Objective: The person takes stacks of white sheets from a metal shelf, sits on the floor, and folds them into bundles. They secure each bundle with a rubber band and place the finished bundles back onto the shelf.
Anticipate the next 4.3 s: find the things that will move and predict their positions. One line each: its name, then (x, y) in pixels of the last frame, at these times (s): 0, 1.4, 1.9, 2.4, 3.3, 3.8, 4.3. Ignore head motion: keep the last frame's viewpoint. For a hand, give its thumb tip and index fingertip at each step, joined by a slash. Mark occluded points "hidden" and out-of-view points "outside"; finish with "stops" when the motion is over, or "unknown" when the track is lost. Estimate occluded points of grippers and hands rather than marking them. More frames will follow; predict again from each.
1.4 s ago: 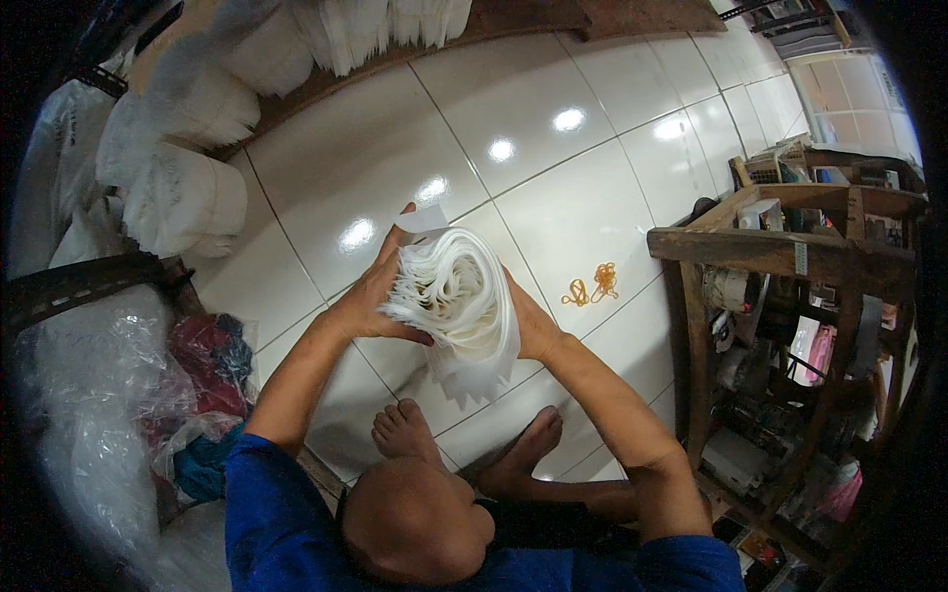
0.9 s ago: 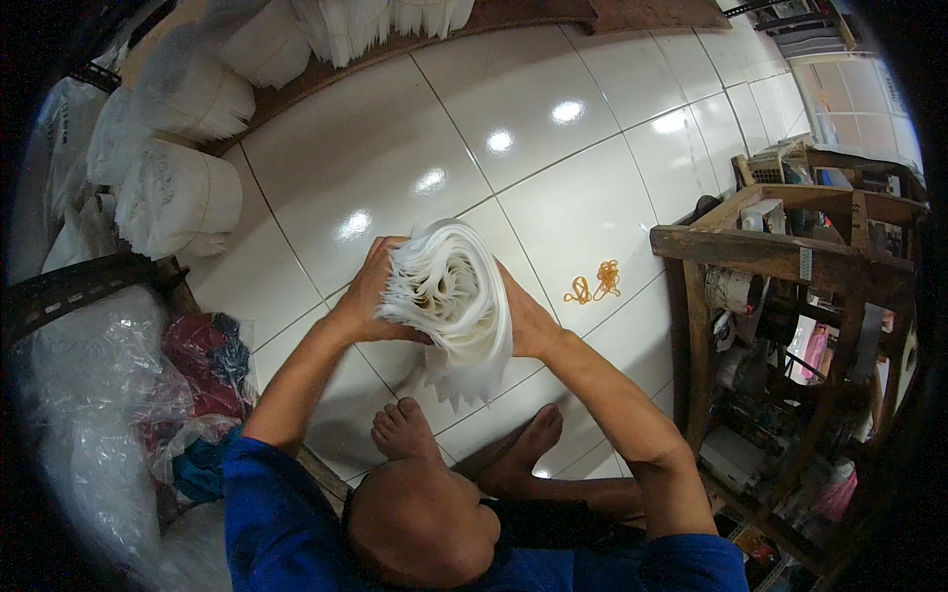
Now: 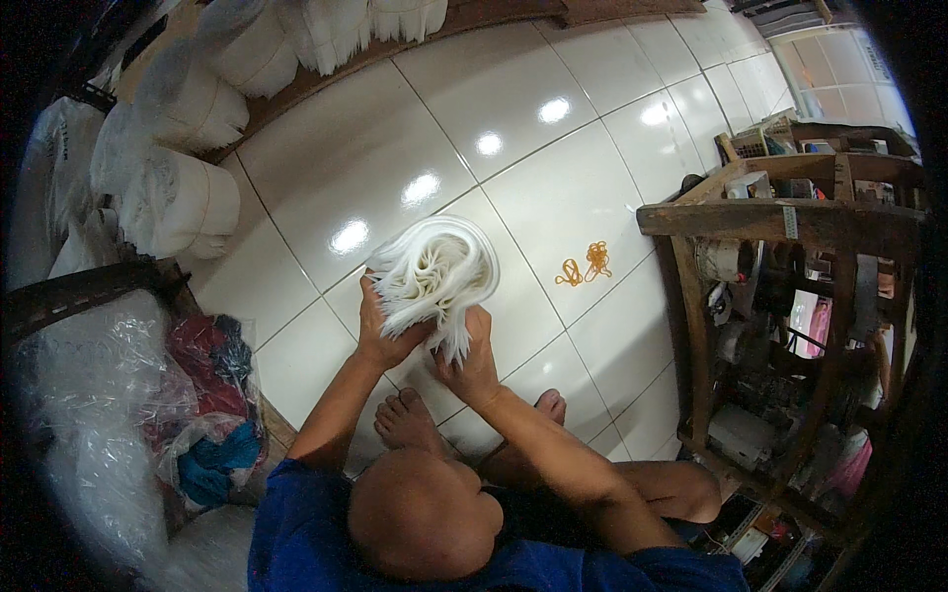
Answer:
rolled bundle of white sheets: (434, 278) (448, 258) (450, 250) (449, 249) (451, 244) (446, 229) (461, 302)
left hand: (442, 328)/(401, 266) (465, 320)/(413, 238) (459, 316)/(392, 236) (443, 310)/(401, 234) (446, 310)/(394, 229) (445, 292)/(415, 217) (443, 309)/(441, 279)
right hand: (437, 345)/(457, 307) (413, 359)/(435, 315) (523, 307)/(527, 285) (579, 277)/(581, 276) (550, 268)/(549, 264) (458, 282)/(497, 189) (474, 334)/(498, 253)

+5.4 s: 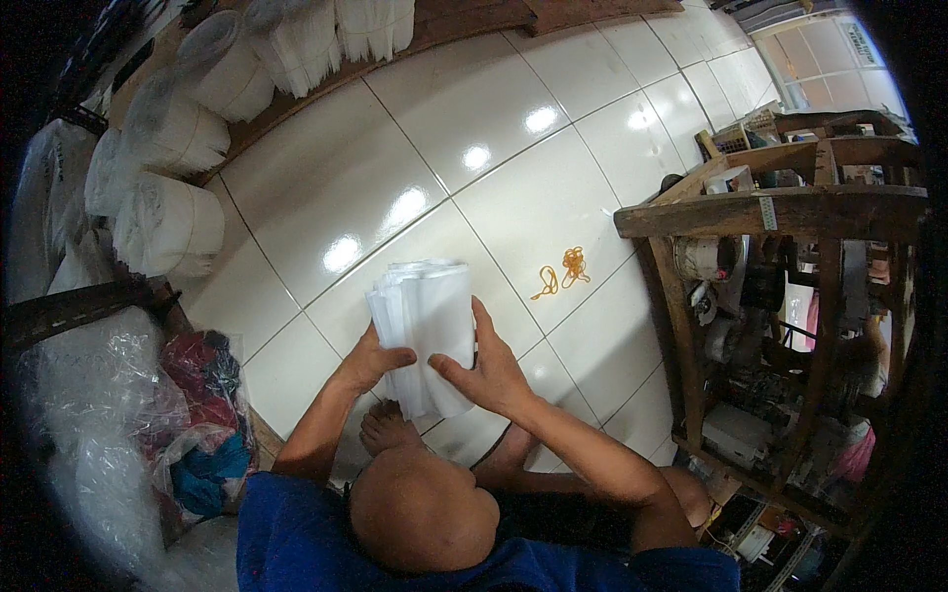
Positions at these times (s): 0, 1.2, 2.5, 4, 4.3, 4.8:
rolled bundle of white sheets: (427, 333) (388, 351) (440, 415) (412, 312) (401, 290) (379, 278)
orange rubber band: hidden (512, 365) hidden (382, 345) (384, 355) (421, 336)
left hand: (415, 354)/(408, 304) (344, 377)/(372, 315) (416, 427)/(451, 363) (410, 367)/(398, 299) (408, 337)/(379, 281) (372, 334)/(349, 256)
right hand: (437, 362)/(470, 298) (490, 380)/(499, 338) (422, 394)/(429, 297) (428, 363)/(418, 347) (404, 383)/(403, 369) (454, 318)/(473, 260)

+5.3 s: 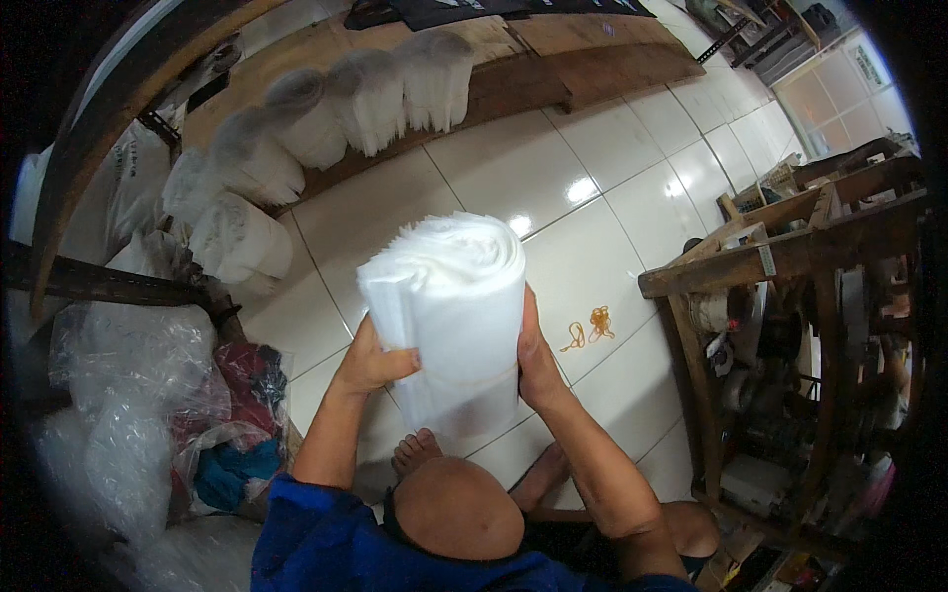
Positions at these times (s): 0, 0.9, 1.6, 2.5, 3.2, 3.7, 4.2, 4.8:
rolled bundle of white sheets: (449, 318) (462, 304) (462, 309) (460, 306) (461, 309) (456, 305) (516, 297) (494, 303)
left hand: (418, 360)/(420, 291) (472, 360)/(439, 275) (447, 345)/(430, 304) (443, 332)/(424, 281) (447, 339)/(440, 293) (471, 357)/(430, 275) (484, 346)/(451, 262) (488, 347)/(471, 256)
right hand: (537, 321)/(495, 279) (451, 304)/(475, 237) (457, 304)/(479, 245) (455, 301)/(475, 244) (459, 306)/(472, 250) (446, 311)/(472, 231) (417, 320)/(424, 236) (477, 278)/(506, 188)

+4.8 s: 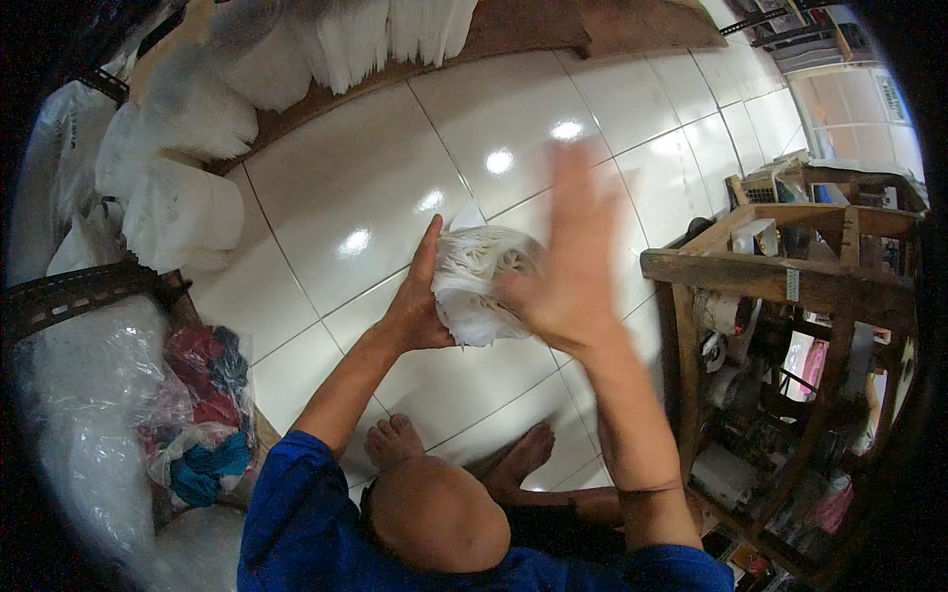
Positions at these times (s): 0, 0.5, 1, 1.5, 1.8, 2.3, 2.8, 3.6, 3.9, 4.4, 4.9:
rolled bundle of white sheets: (486, 284) (485, 288) (536, 300) (468, 346) (398, 371) (370, 358) (178, 231) (156, 175) (134, 167) (90, 146) hidden
left hand: (475, 331)/(463, 227) (473, 318)/(468, 217) (491, 290)/(466, 210) (409, 342)/(465, 306) (409, 316)/(465, 299) (405, 307)/(455, 279) (253, 224)/(292, 195) (220, 216)/(249, 186) (224, 221)/(250, 192) (223, 213)/(248, 175) (246, 311)/(281, 299)
right hand: (477, 277)/(528, 161) (456, 279)/(485, 191) (566, 274)/(547, 255) (463, 287)/(511, 207) (415, 298)/(466, 179) (421, 291)/(449, 213) (284, 225)/(300, 136) (246, 219)/(279, 140) (241, 220)/(270, 141) (196, 208)/(217, 130) (345, 252)/(348, 217)

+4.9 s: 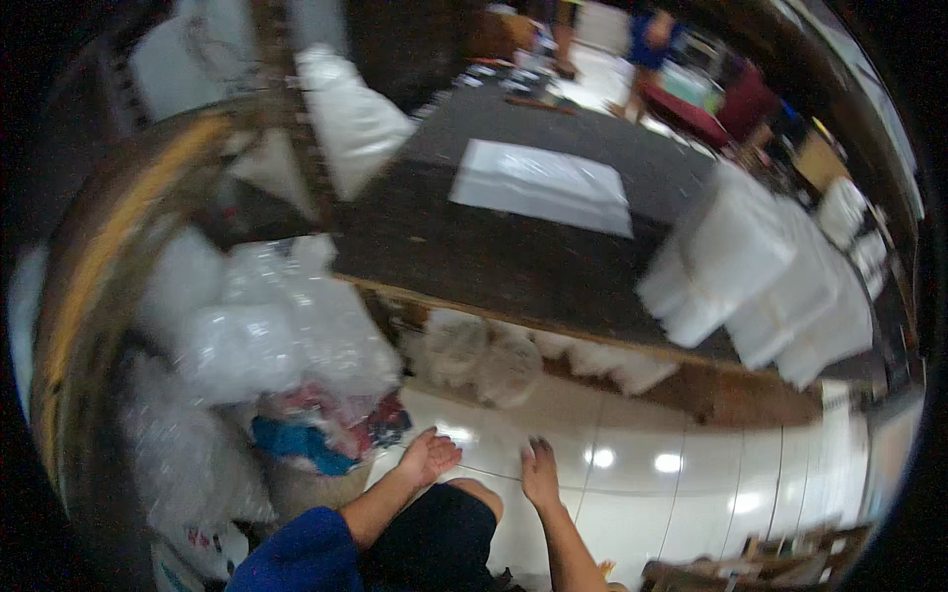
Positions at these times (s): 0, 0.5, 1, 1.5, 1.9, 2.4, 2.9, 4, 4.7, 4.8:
left hand: (433, 425)/(449, 437) (354, 474)/(359, 455) unknown
right hand: (520, 452)/(530, 437) (465, 409)/(464, 385) unknown

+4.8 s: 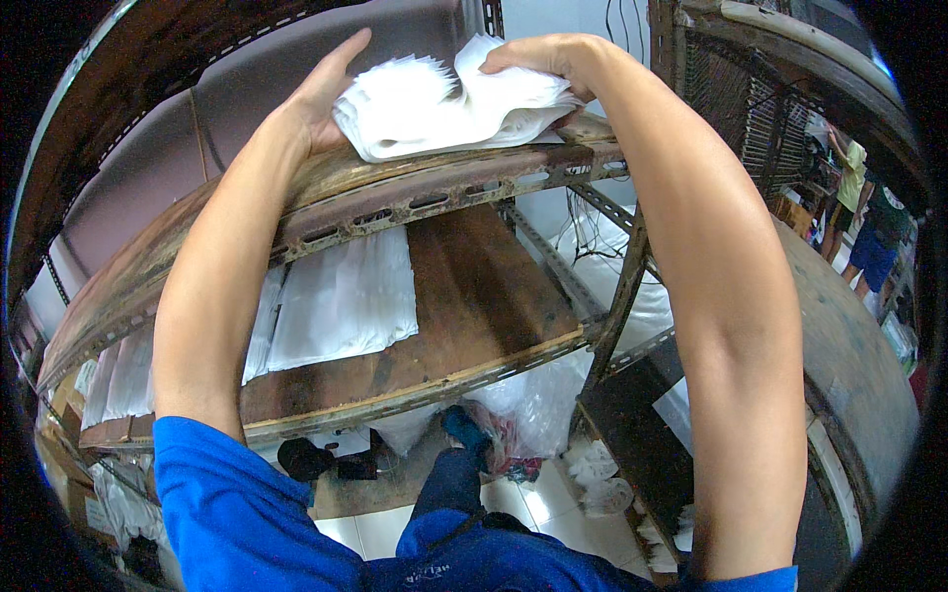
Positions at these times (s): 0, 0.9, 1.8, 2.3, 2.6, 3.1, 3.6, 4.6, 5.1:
folded stack of white sheets: (452, 105) (470, 107) (429, 107) (416, 106) (424, 104) (433, 101) (495, 86) (524, 116) (636, 355)
left hand: (368, 36)/(410, 76) (421, 19)/(436, 73) (367, 72)/(389, 83) (363, 74)/(384, 85) (381, 66)/(404, 79) (403, 41)/(438, 66) (404, 49)/(436, 61) (482, 55)/(517, 70) (568, 325)/(609, 311)
right hand: (475, 72)/(490, 84) (475, 76)/(482, 85) (463, 67)/(466, 91) (443, 69)/(445, 95) (461, 61)/(460, 85) (459, 46)/(451, 66) (519, 21)/(504, 39) (585, 71)/(571, 73) (685, 396)/(721, 315)

